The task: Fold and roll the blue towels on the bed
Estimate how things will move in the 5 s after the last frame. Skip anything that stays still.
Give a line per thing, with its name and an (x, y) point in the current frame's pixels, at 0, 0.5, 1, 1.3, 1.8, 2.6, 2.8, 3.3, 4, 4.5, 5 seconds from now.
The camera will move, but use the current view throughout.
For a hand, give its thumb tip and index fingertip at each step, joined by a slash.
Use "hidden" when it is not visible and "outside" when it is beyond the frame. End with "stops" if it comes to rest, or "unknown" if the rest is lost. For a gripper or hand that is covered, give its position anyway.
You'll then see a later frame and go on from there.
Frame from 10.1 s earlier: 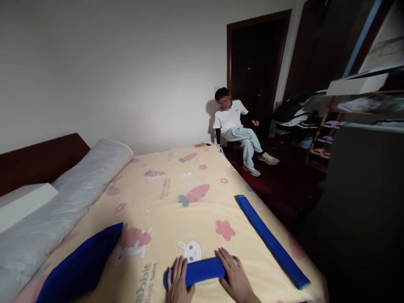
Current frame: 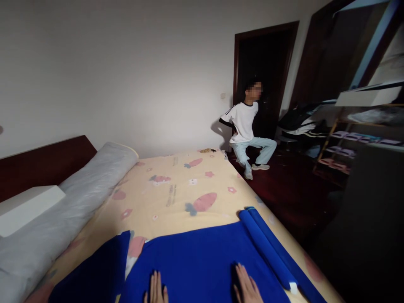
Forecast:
blue towel with white tag: (197, 267) (196, 253) (197, 263) (203, 264) (204, 260) (203, 261) (203, 263) (204, 264) stops
right hand: (235, 285)/(232, 265) (195, 273)/(189, 256) (203, 254)/(201, 240) (194, 272)/(193, 256) stops

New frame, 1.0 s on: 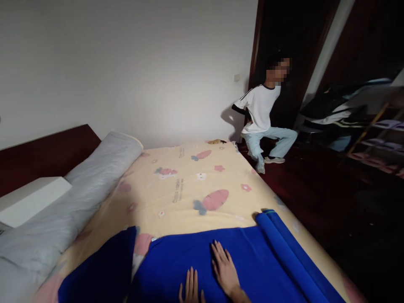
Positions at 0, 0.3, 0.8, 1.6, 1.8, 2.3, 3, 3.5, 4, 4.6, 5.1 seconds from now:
blue towel with white tag: (207, 268) (214, 269) (214, 264) (214, 267) (214, 269) (215, 269) (215, 271) (215, 272) (213, 271) (211, 271) (210, 274)
left hand: (200, 288)/(195, 271) (180, 272)/(181, 257) (153, 243)/(155, 236) (151, 236)/(152, 229) (165, 253)/(165, 240) (141, 244)/(140, 241) (149, 246)/(148, 238) (143, 262)/(140, 248) (130, 280)/(131, 265) (167, 286)/(169, 270) (194, 293)/(195, 275)
right hand: (213, 259)/(211, 244) (204, 278)/(203, 261) (207, 277)/(204, 260) (207, 279)/(204, 261) (207, 279)/(204, 260) (207, 279)/(204, 260) (207, 279)/(204, 260) (207, 279)/(204, 260) (207, 279)/(204, 260) (204, 275)/(201, 257) (223, 300)/(222, 278)

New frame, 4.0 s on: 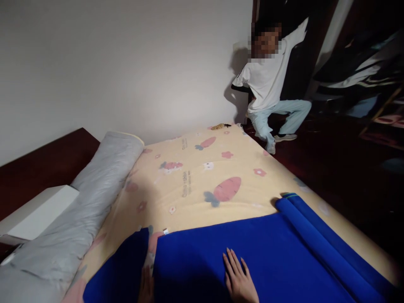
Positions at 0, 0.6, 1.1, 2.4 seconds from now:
blue towel with white tag: (234, 262) (232, 262) (231, 266) (225, 262)
left hand: (151, 277)/(149, 263) (188, 281)/(188, 264) (217, 285)/(215, 267) (220, 283)/(214, 268)
right hand: (229, 271)/(223, 254) (226, 267)/(219, 250) (249, 293)/(245, 270) (297, 272)/(291, 252)

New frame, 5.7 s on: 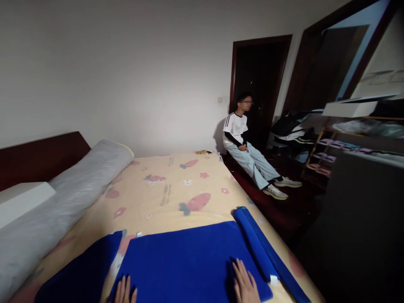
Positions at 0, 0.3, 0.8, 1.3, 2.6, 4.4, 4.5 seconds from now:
left hand: (144, 287)/(140, 267) (190, 280)/(190, 263) (193, 287)/(192, 268) (163, 289)/(161, 272) (189, 282)/(192, 264) unknown
right hand: (233, 281)/(230, 262) (200, 279)/(192, 262) (200, 281)/(196, 264) (232, 281)/(232, 263) (197, 280)/(189, 262) (252, 289)/(244, 269) (246, 287)/(236, 266)

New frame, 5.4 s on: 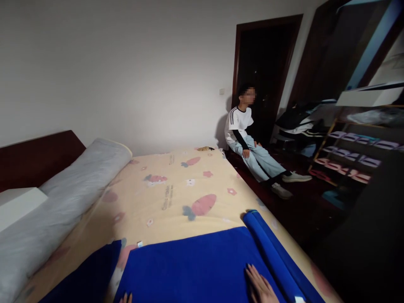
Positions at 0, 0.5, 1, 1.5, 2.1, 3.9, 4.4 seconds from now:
blue towel with white tag: (191, 269) (196, 264) (194, 264) (196, 259) (192, 269) (208, 255) (208, 257)
right hand: (248, 286)/(241, 269) (221, 265)/(215, 251) (232, 261)/(231, 246) (228, 241)/(228, 230) (235, 240)/(234, 230) unknown

